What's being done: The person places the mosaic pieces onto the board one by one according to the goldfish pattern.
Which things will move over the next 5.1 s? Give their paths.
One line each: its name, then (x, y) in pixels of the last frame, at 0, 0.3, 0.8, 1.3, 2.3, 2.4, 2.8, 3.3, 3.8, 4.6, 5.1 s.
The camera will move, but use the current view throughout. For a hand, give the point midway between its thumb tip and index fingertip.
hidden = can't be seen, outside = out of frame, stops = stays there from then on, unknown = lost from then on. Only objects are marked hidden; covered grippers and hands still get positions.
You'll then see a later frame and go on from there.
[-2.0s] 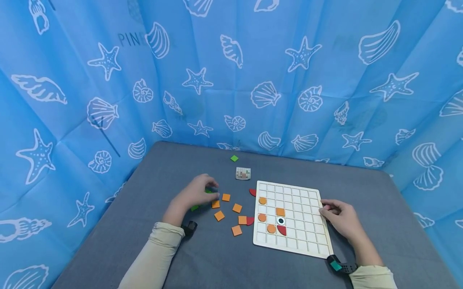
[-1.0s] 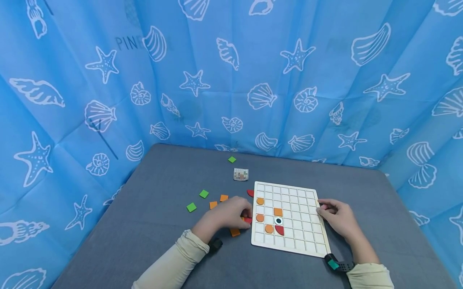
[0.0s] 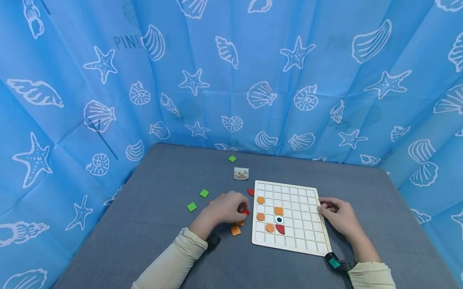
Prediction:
red quarter-circle mosaic piece: (246, 212) (252, 207) (277, 201) stops
left hand: (251, 215) (259, 210) (282, 203) (284, 203) (282, 204) (282, 204) (282, 204) (273, 196) (246, 190) (217, 185) (213, 193)

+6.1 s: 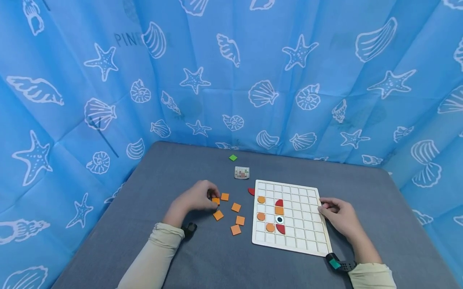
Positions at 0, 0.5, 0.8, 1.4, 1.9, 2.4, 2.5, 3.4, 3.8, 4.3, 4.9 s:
orange square mosaic piece: (216, 201) (249, 194) (275, 202) (290, 212) stops
orange square mosaic piece: (225, 197) (225, 197) (225, 197) (225, 197) (225, 197) (225, 197) (225, 197) (225, 197) (225, 196) (255, 197) (290, 213)
left hand: (224, 203) (256, 197) (282, 204) (296, 214) (295, 214) (275, 200) (263, 195) (230, 198) (230, 198) (260, 199) (295, 215)

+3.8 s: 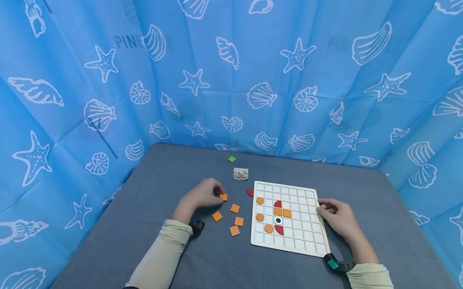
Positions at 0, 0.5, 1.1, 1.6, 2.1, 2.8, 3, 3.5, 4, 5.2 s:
orange square mosaic piece: (224, 197) (253, 198) (289, 214) (289, 219) stops
left hand: (229, 199) (259, 199) (293, 216) (294, 221) (292, 222) (285, 216) (274, 209) (247, 199) (242, 205) (242, 210)

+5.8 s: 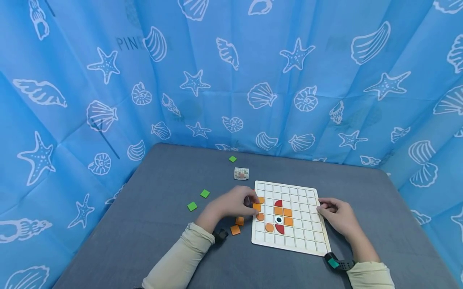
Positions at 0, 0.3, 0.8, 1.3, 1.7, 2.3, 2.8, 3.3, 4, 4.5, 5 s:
orange square mosaic piece: (257, 207) (274, 212) (291, 227) (289, 230) stops
left hand: (263, 209) (280, 215) (296, 229) (294, 231) (294, 232) (295, 233) (291, 232) (263, 214) (233, 213) (227, 219) (225, 219)

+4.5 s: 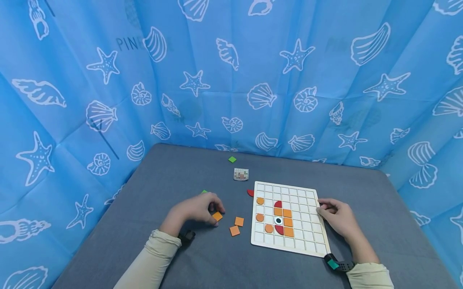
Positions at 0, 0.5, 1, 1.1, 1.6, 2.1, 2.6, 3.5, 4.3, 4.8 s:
orange square mosaic piece: (217, 216) (217, 216) (216, 217) (216, 217) (218, 218) (242, 209) (278, 205) (297, 214) stops
left hand: (226, 219) (225, 220) (223, 220) (222, 220) (225, 220) (249, 214) (286, 208) (303, 216) (282, 202) (253, 209)

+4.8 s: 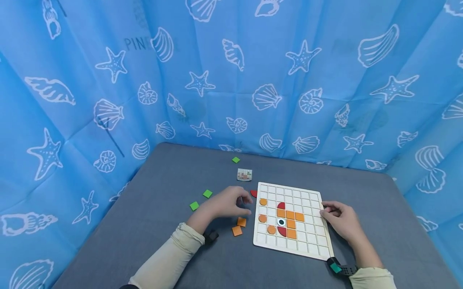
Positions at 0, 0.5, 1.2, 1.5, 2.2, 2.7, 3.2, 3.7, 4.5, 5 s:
orange square mosaic piece: (242, 222) (242, 222) (240, 221) (241, 219) (239, 219) (236, 216) (240, 212) (277, 211) (303, 224) (302, 226)
left hand: (256, 210) (249, 227) (246, 226) (246, 225) (245, 220) (243, 217) (246, 214) (282, 213) (308, 226) (305, 228)

